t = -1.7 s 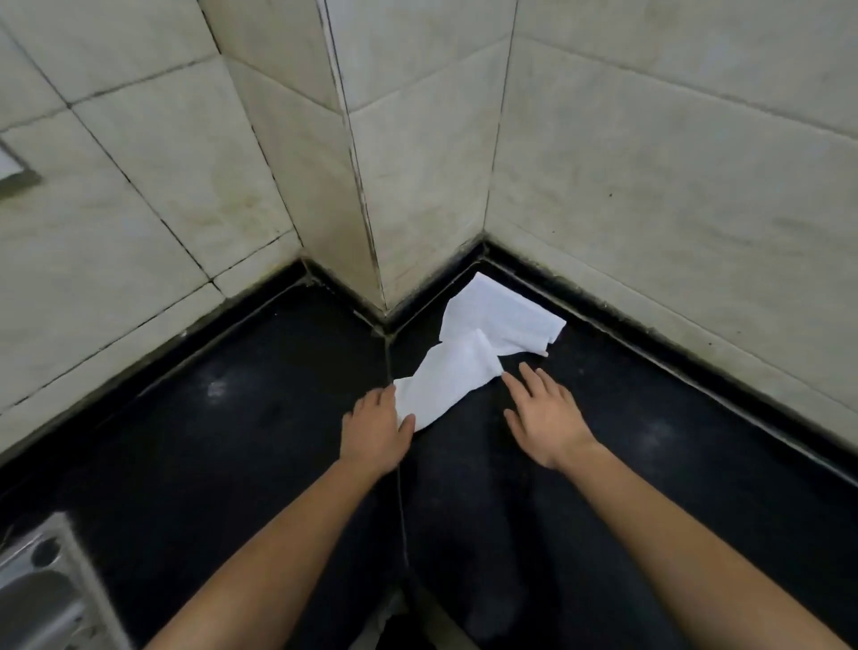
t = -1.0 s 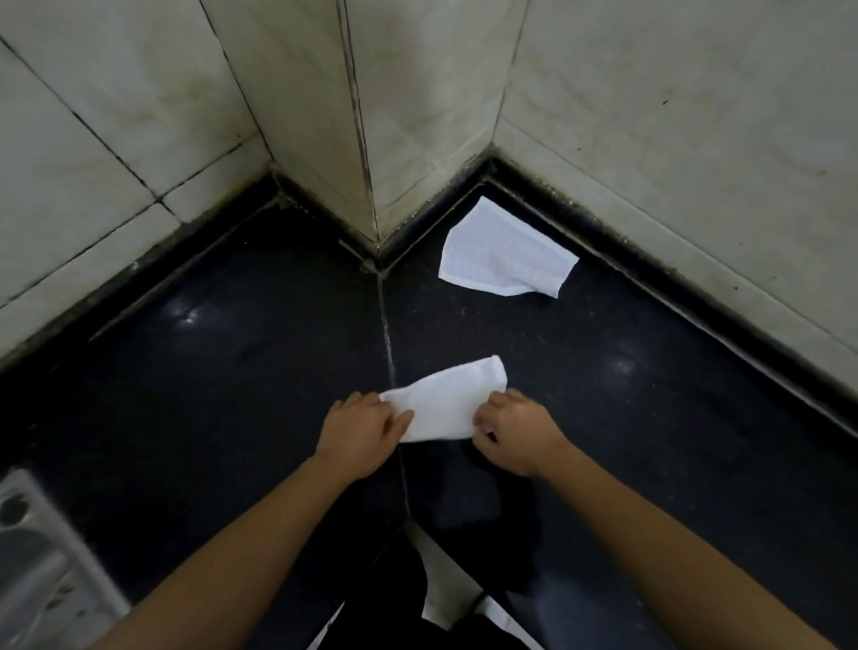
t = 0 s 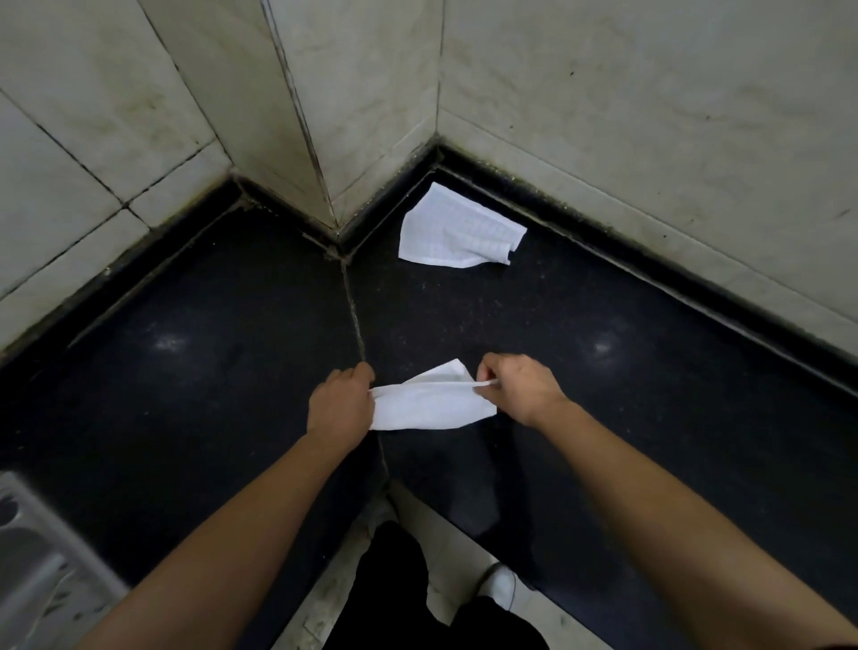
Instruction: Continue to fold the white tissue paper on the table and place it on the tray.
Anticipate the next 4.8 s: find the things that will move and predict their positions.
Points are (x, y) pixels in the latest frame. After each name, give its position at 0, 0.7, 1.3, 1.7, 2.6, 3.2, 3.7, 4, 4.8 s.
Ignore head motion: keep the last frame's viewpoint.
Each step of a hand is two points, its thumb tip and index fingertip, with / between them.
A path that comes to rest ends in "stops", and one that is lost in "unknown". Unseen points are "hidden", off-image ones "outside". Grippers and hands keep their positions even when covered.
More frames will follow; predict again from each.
white tissue paper: (432, 402) (471, 276) (452, 416) (453, 400) (447, 375) (448, 379) (456, 384) (452, 388) (583, 291)
left hand: (361, 390)/(366, 381) (393, 300)/(389, 294) (366, 507)/(379, 494) (384, 426)/(390, 414) (383, 349)/(375, 344) (401, 400)/(398, 356) (494, 341)/(520, 324) (484, 345)/(516, 344) (543, 279)/(546, 274)
right hand: (484, 384)/(486, 385) (565, 312)/(567, 304) (530, 484)/(532, 475) (522, 427)/(522, 429) (508, 345)/(513, 340) (484, 399)/(493, 352) (513, 392)/(527, 388) (513, 398)/(517, 408) (620, 307)/(620, 302)

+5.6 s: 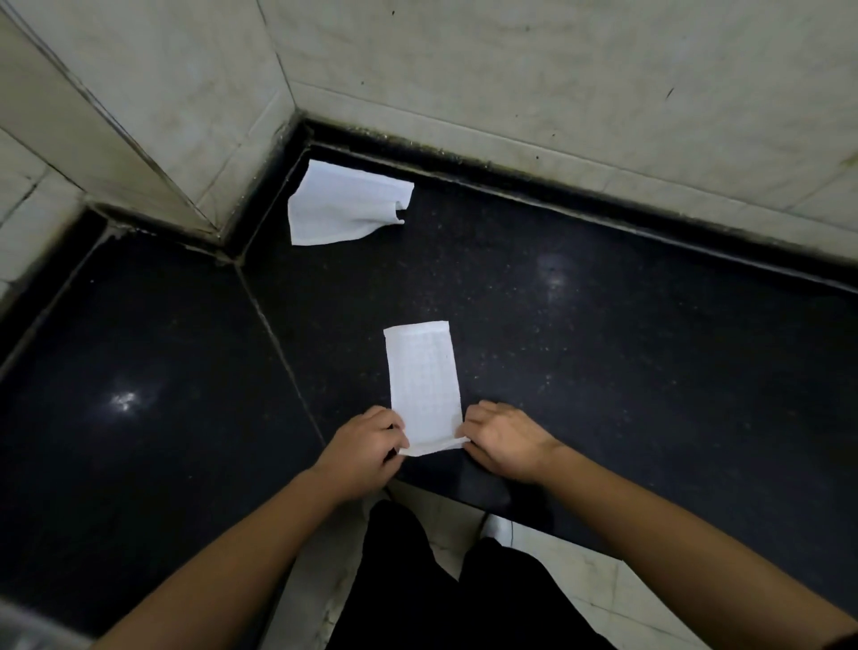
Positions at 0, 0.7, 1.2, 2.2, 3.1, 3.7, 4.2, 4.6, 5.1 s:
white tissue paper: (425, 386) (423, 357) (421, 354) (423, 360) (465, 342) (657, 472) outside outside outside
left hand: (401, 455)/(403, 448) (393, 351)/(392, 348) (389, 332)/(378, 330) (414, 326)/(452, 309) (453, 317)/(458, 319) (628, 438)/(660, 385) outside outside outside
right hand: (466, 443)/(463, 432) (449, 335)/(453, 340) (444, 320)/(452, 320) (450, 372)/(463, 370) (517, 333)/(518, 338) (686, 507)/(708, 452) outside outside outside

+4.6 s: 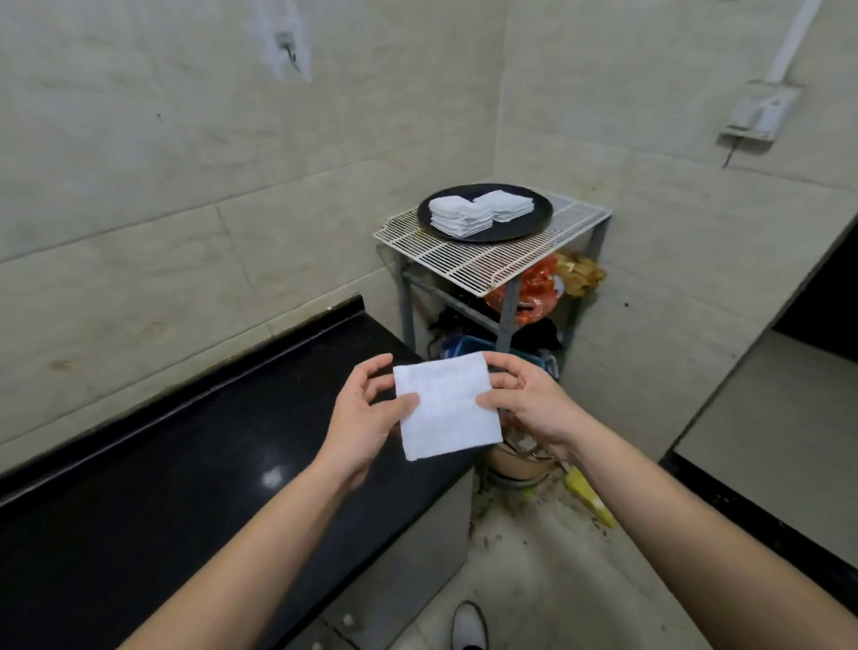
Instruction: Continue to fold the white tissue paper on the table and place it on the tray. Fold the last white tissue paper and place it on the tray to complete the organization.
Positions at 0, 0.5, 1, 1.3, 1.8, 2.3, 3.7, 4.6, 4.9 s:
white tissue paper: (446, 406) (511, 229) (514, 193) (509, 193) (506, 199) (510, 194) hidden hidden hidden
left hand: (414, 404)/(392, 362) (480, 227)/(470, 203) (497, 189)/(483, 179) (492, 193)/(477, 187) (490, 201)/(475, 194) (503, 195)/(492, 186) outside outside outside
right hand: (478, 407)/(473, 368) (534, 229)/(529, 204) (530, 183)/(526, 177) (525, 185)/(517, 179) (523, 193)/(512, 184) (523, 194)/(511, 188) outside outside outside

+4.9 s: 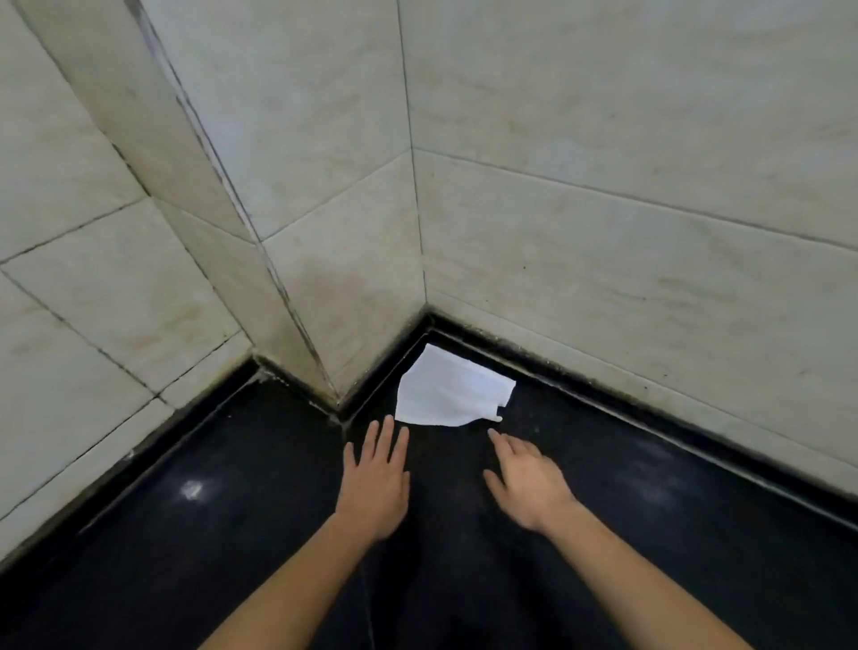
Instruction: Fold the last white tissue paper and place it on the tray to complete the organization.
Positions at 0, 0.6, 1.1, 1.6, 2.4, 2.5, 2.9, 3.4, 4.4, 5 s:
white tissue paper: (450, 389) (454, 387) (435, 476) (434, 510) (422, 613) (421, 630) (421, 611) (424, 584) (412, 582) (430, 582)
left hand: (407, 465)/(401, 420) (395, 447)/(407, 421) (384, 538)/(383, 535) (368, 547)/(368, 536) outside outside outside/(348, 646) (356, 554)/(351, 546) (389, 612)/(386, 547) (401, 564)/(418, 525)
right hand: (485, 467)/(493, 422) (452, 427)/(461, 416) (460, 527)/(461, 528) (477, 548)/(482, 541) outside outside (491, 645)/(490, 633) (485, 549)/(483, 543) (422, 611)/(424, 549) (491, 597)/(503, 588)

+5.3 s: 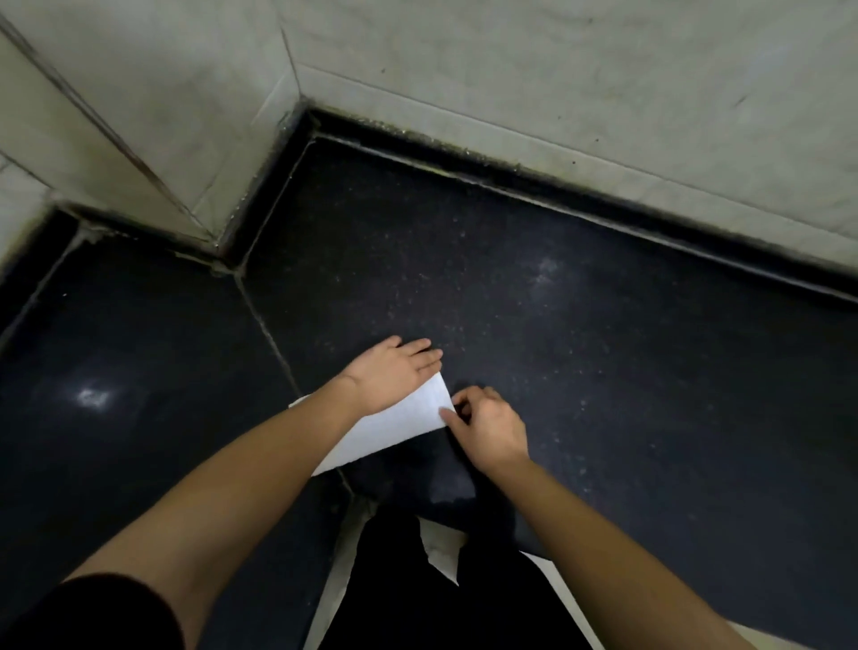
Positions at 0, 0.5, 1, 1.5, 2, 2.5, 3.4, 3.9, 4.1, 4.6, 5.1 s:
white tissue paper: (389, 422) (389, 421) (414, 303) (402, 392) (403, 417) (400, 403) (396, 382) (393, 382) (397, 381) (401, 393) (392, 381)
left hand: (401, 370)/(444, 354) (400, 366)/(427, 351) (376, 267)/(379, 262) (379, 469)/(383, 467) (388, 491)/(386, 480) (383, 443)/(378, 442) (358, 365)/(345, 358) (379, 412)/(368, 366) (382, 408)/(370, 364) (394, 356)/(439, 345) (379, 338)/(400, 329)
right hand: (444, 407)/(455, 401) (448, 404)/(456, 404) (446, 271)/(448, 270) (458, 449)/(449, 440) (453, 474)/(445, 456) (436, 425)/(442, 423) (427, 350)/(427, 340) (414, 406)/(408, 357) (413, 406)/(419, 355) (430, 404)/(443, 394) (434, 387)/(436, 376)

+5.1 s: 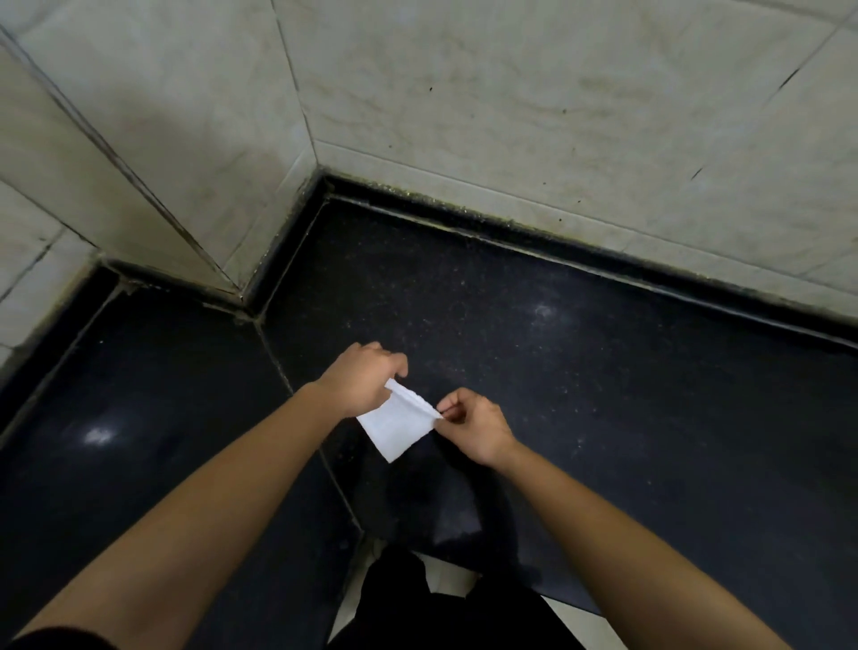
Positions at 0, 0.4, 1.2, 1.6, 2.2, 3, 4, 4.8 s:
white tissue paper: (398, 420) (409, 379) (738, 546) outside outside outside outside outside
left hand: (386, 379)/(405, 371) (389, 372)/(383, 373) (717, 518)/(727, 486) outside outside outside outside outside
right hand: (437, 425)/(439, 415) (452, 372)/(454, 378) (828, 567)/(822, 548) outside outside outside outside outside

